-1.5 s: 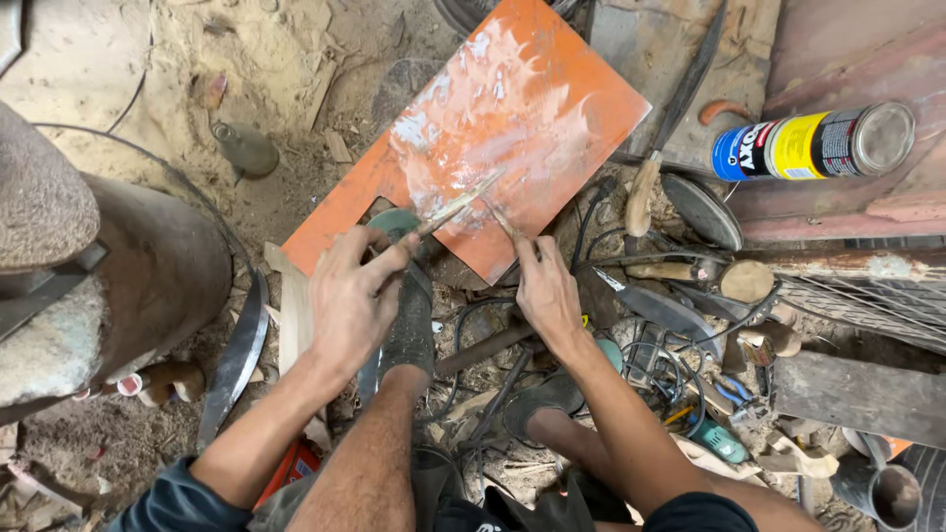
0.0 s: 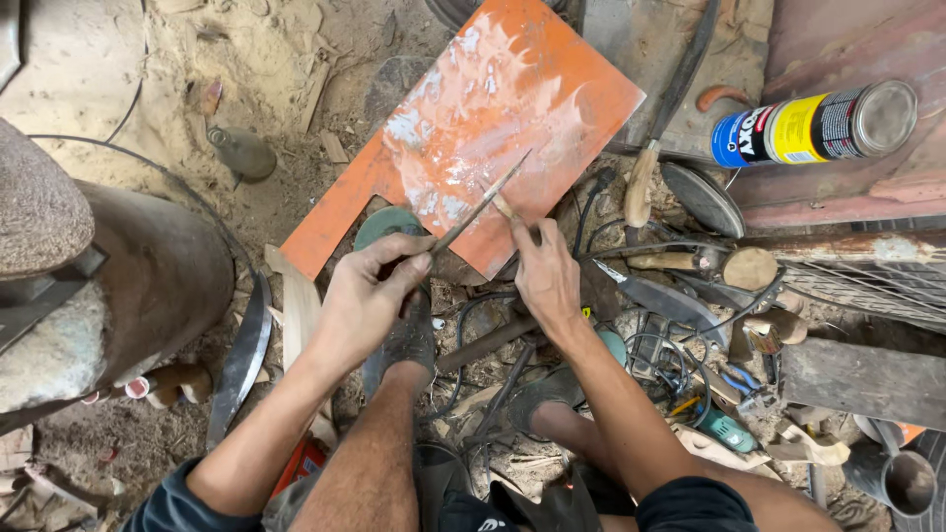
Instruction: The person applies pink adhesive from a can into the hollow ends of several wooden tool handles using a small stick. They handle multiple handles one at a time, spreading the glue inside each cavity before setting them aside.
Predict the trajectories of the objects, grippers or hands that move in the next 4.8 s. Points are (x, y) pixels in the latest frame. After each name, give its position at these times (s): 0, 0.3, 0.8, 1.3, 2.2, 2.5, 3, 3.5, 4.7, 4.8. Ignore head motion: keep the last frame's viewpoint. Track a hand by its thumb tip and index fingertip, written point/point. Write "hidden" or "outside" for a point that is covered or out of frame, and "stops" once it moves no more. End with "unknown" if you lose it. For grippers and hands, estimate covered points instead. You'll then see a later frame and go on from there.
flat pale-tipped wooden stick: (473, 210) (467, 230) (504, 231) (541, 205) (560, 227) (568, 223) (894, 121) (845, 96) hidden hidden
yellow and black epoxy can: (838, 126) (838, 126) (838, 126) (838, 126) (838, 126) (838, 126) (852, 125) (825, 131) (406, 256) (398, 267)
round metal can lid: (887, 118) (887, 118) (887, 118) (887, 118) (887, 118) (887, 118) (887, 118) (880, 112) (416, 249) (411, 256)
left hand: (424, 263)/(433, 257) (442, 268)/(455, 262) (467, 281)/(479, 276) (469, 312)/(469, 308) (459, 314)/(463, 315) (451, 309)/(459, 304) (440, 313)/(446, 313) (447, 312)/(451, 314) (433, 302)/(378, 204) (424, 307)/(371, 214)
right hand: (530, 250)/(516, 219) (509, 250)/(516, 218) (524, 246)/(533, 211) (553, 226)/(559, 202) (585, 260)/(576, 237) (588, 243)/(585, 238) (821, 147)/(906, 145) (819, 111)/(932, 120) (396, 298)/(421, 197) (397, 291)/(413, 213)

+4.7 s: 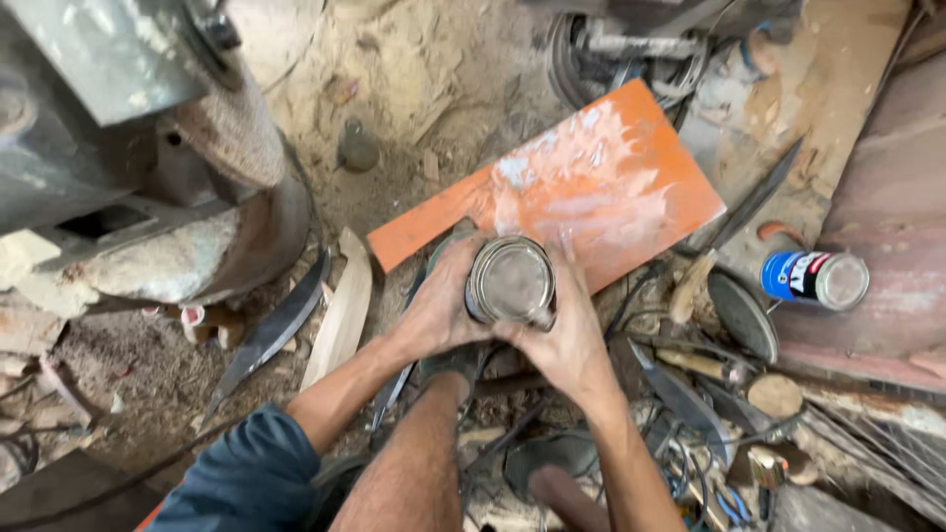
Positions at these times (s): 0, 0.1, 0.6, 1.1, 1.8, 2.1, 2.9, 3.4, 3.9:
flat pale-tipped wooden stick: hidden hidden (537, 220) (484, 216) (505, 199) (502, 237) (562, 390) (541, 390) (569, 327)
yellow and black epoxy can: (507, 282) (492, 289) (498, 293) (489, 268) (505, 279) (515, 293) (504, 275) (506, 276) (509, 297)
round metal can lid: (514, 279) (504, 283) (505, 292) (496, 264) (511, 277) (520, 292) (548, 341) (562, 364) (562, 364)
left hand: (507, 330)/(495, 231) (494, 332)/(482, 237) (490, 337)/(490, 243) (503, 316)/(480, 217) (509, 329)/(494, 232) (510, 335)/(504, 236) (515, 325)/(483, 232) (517, 327)/(485, 235) (498, 350)/(507, 267)
right hand: (492, 315)/(545, 238) (492, 309)/(528, 248) (518, 270)/(546, 251) (487, 278)/(507, 215) (542, 250)/(545, 240) (560, 290)/(552, 261) (592, 424)/(592, 406) (554, 419)/(559, 400) (619, 377)/(611, 344)

